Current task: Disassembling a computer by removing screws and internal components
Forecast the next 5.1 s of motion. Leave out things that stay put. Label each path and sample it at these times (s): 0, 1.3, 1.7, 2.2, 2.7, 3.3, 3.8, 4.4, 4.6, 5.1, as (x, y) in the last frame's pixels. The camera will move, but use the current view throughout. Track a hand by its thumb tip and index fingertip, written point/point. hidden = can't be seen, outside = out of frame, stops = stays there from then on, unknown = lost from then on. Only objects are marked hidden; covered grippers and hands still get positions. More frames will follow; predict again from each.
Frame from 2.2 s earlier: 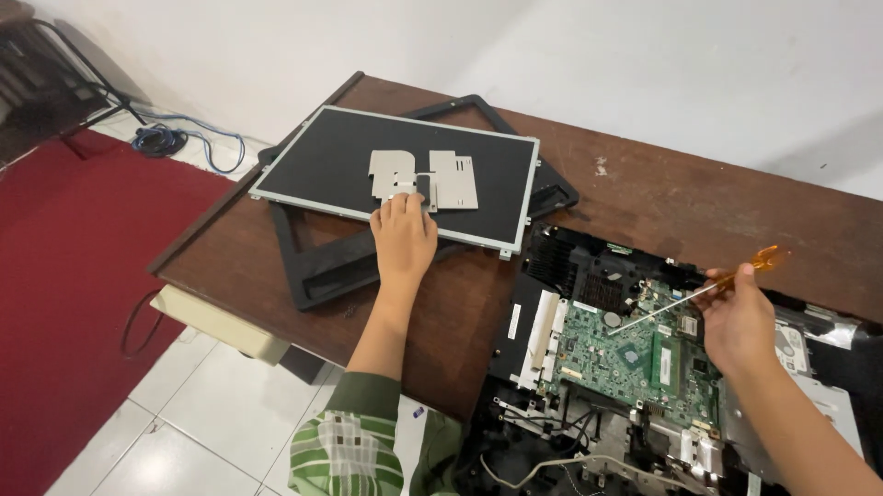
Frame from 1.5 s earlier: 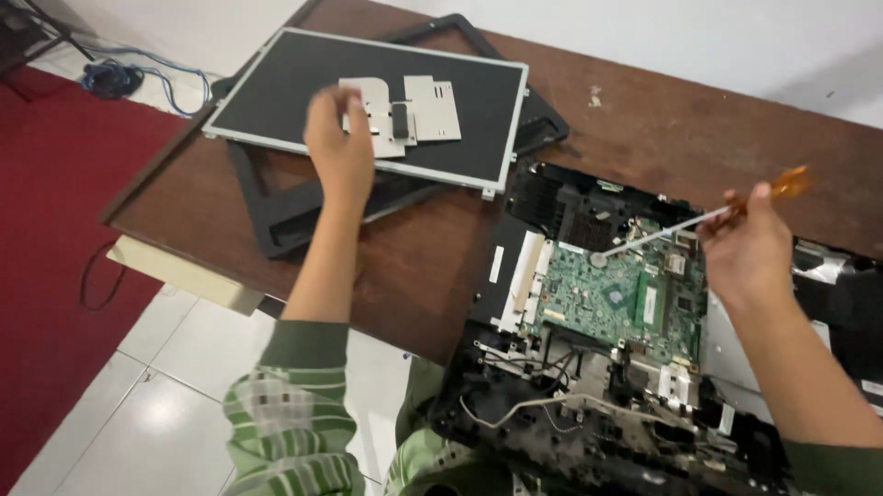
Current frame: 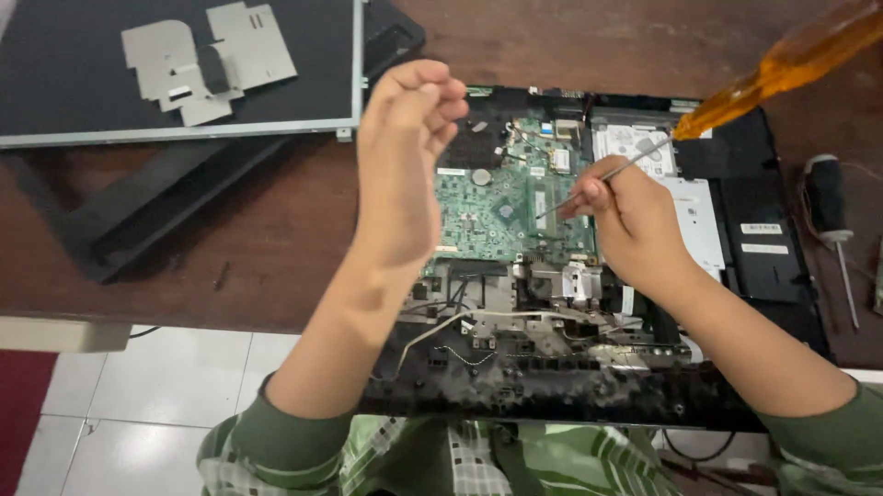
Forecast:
orange-handled screwdriver: (679, 134) (696, 129) (705, 139) (715, 145) (707, 159) (690, 185) (681, 196) (663, 195) (657, 197) (643, 210)
silver coin cell battery: (480, 176) (480, 176) (480, 176) (480, 176) (480, 176) (480, 180) (482, 181) (481, 177) (487, 165) (491, 160)
left hand: (438, 97)/(447, 81) (466, 199)/(489, 187) (428, 178)/(459, 166) (465, 191)/(470, 165) (470, 192)/(475, 174) (474, 193)/(471, 176) (475, 194)/(471, 174) (476, 193)/(471, 179) (482, 184)/(485, 166) (481, 175)/(489, 155)
right hand: (590, 181)/(578, 196) (585, 182)/(596, 178) (591, 181)/(606, 171) (603, 172)/(612, 171) (601, 176)/(603, 175) (594, 182)/(590, 184) (589, 182)/(585, 184) (581, 191)/(576, 191) (575, 194)/(570, 194) (577, 191)/(559, 196)

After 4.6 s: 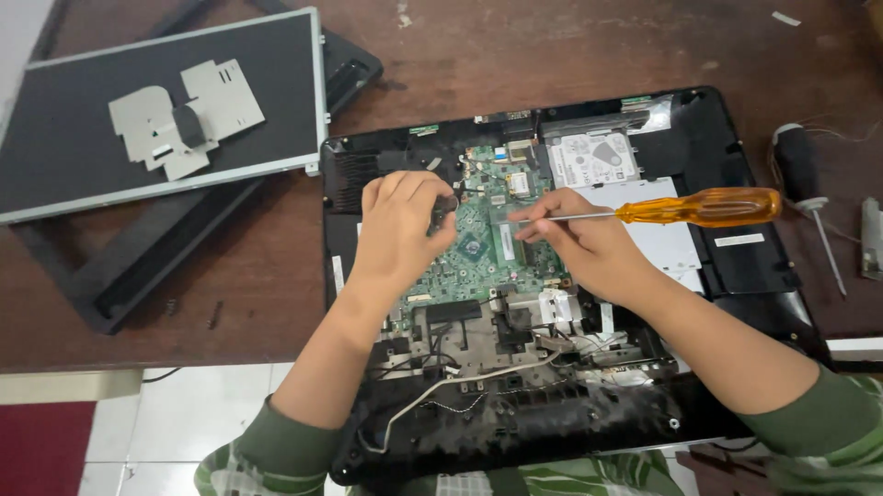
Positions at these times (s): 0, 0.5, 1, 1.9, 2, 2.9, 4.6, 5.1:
orange-handled screwdriver: (621, 214) (606, 233) (621, 175) (496, 227) (499, 232) (495, 218) outside outside
silver coin cell battery: (447, 203) (448, 199) (458, 191) (492, 223) (499, 227) hidden outside outside
left hand: (447, 220)/(446, 201) (443, 213)/(446, 192) (455, 204)/(452, 182) (487, 227)/(487, 212) (497, 234)/(494, 217) (316, 160)/(307, 134) unknown
right hand: (538, 222)/(533, 221) (535, 225)/(520, 229) (548, 217)/(534, 230) (518, 252)/(525, 282) (517, 252)/(521, 282) (524, 247)/(522, 273) outside outside

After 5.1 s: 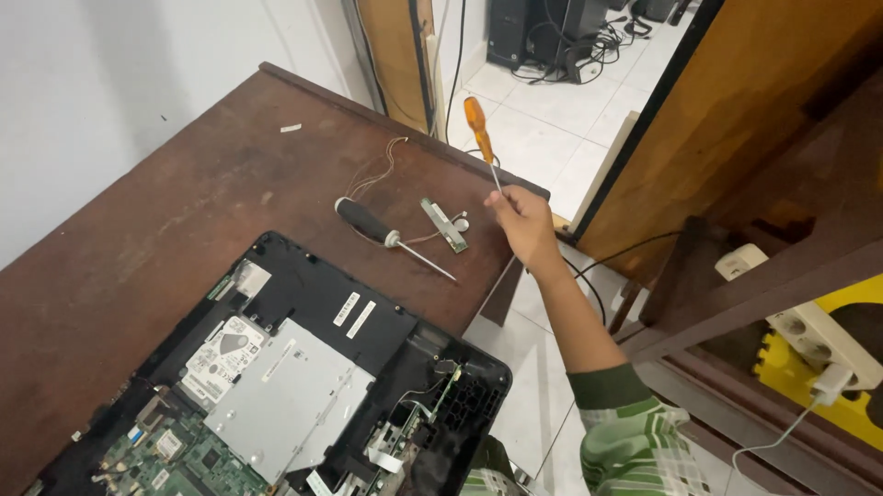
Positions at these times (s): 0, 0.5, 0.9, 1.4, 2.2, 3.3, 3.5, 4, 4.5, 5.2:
orange-handled screwdriver: (491, 164) (502, 129) (173, 308) (200, 398) (219, 409) (244, 469) (233, 433) (230, 392) (181, 410) (198, 420)
right hand: (494, 195)/(486, 204) (510, 179)/(496, 186) (196, 401)/(189, 376) (173, 456)/(171, 446) (185, 455)/(184, 449) outside (185, 492)/(191, 487) (200, 460)/(206, 451) (189, 487)/(196, 478) (196, 488)/(198, 489)

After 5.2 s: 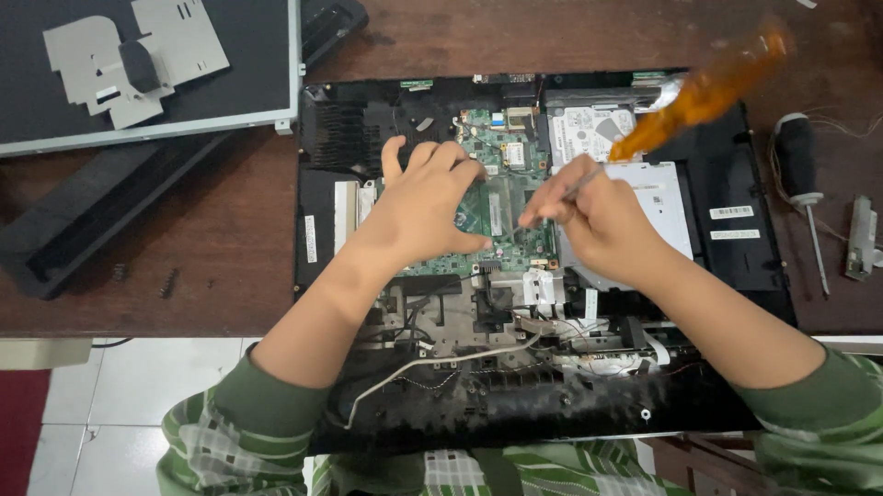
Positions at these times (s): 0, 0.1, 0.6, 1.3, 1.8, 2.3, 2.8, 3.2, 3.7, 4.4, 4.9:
orange-handled screwdriver: (614, 156) (606, 194) (608, 141) (616, 116) (619, 123) (623, 130) (595, 230) (655, 167) (751, 226) (626, 210) (608, 253)
left hand: (484, 243)/(475, 180) (485, 244)/(476, 180) (482, 246)/(477, 181) (483, 246)/(477, 183) (482, 245)/(478, 185) (485, 247)/(477, 181) (488, 246)/(480, 183) (487, 248)/(478, 182) (511, 228)/(507, 162) (479, 202)/(483, 166) (490, 250)/(482, 176)
right hand: (545, 196)/(549, 198) (537, 221)/(541, 220) (511, 228)/(525, 211) (516, 216)/(529, 200) (517, 215)/(531, 204) (519, 218)/(530, 213) (526, 242)/(524, 246) (520, 226)/(534, 223) (568, 194)/(583, 195) (517, 190)/(533, 188) (511, 204)/(524, 202)

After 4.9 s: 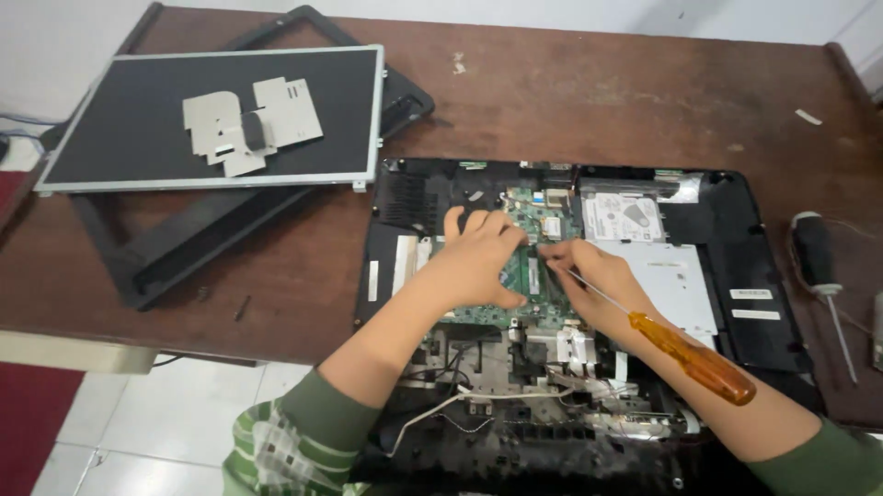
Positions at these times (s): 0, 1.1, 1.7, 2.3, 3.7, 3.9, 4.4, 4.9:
orange-handled screwdriver: (633, 318) (661, 301) (652, 303) (643, 298) (666, 262) (671, 260) (664, 220) (660, 226)
right hand: (545, 267)/(557, 266) (557, 255)/(569, 259) (553, 258)/(562, 260) (548, 259)/(560, 257) (547, 287)/(557, 291) (546, 298)/(553, 290) (544, 286)/(545, 295) (543, 289)/(559, 291)

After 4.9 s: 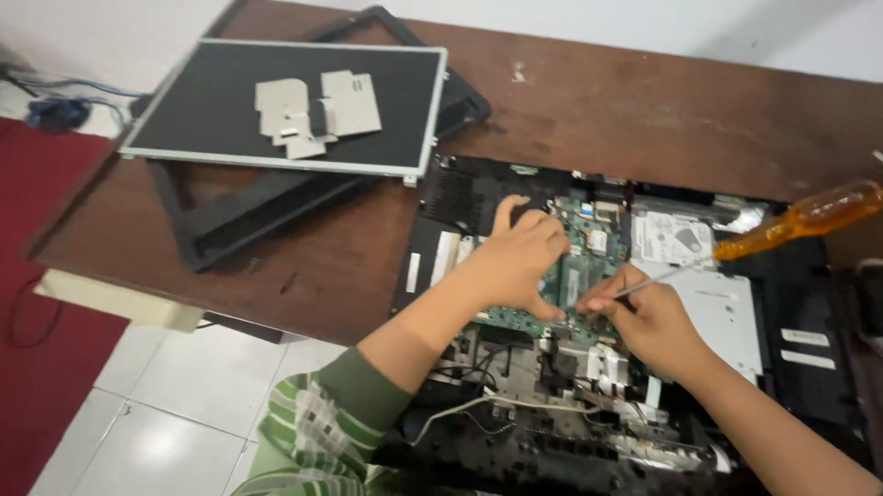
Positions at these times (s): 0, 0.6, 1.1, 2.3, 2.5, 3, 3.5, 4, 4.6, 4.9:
orange-handled screwdriver: (717, 254) (713, 264) (727, 270) (740, 236) (760, 239) (707, 215) (668, 236) (727, 200) (650, 210) (647, 206)
right hand: (584, 303)/(600, 307) (582, 307)/(597, 311) (588, 300)/(598, 305) (605, 278)/(609, 285) (619, 248)/(624, 252) (592, 246)/(594, 254) (581, 255)/(585, 259) (602, 247)/(601, 249) (571, 300)/(574, 302) (571, 297)/(572, 299)

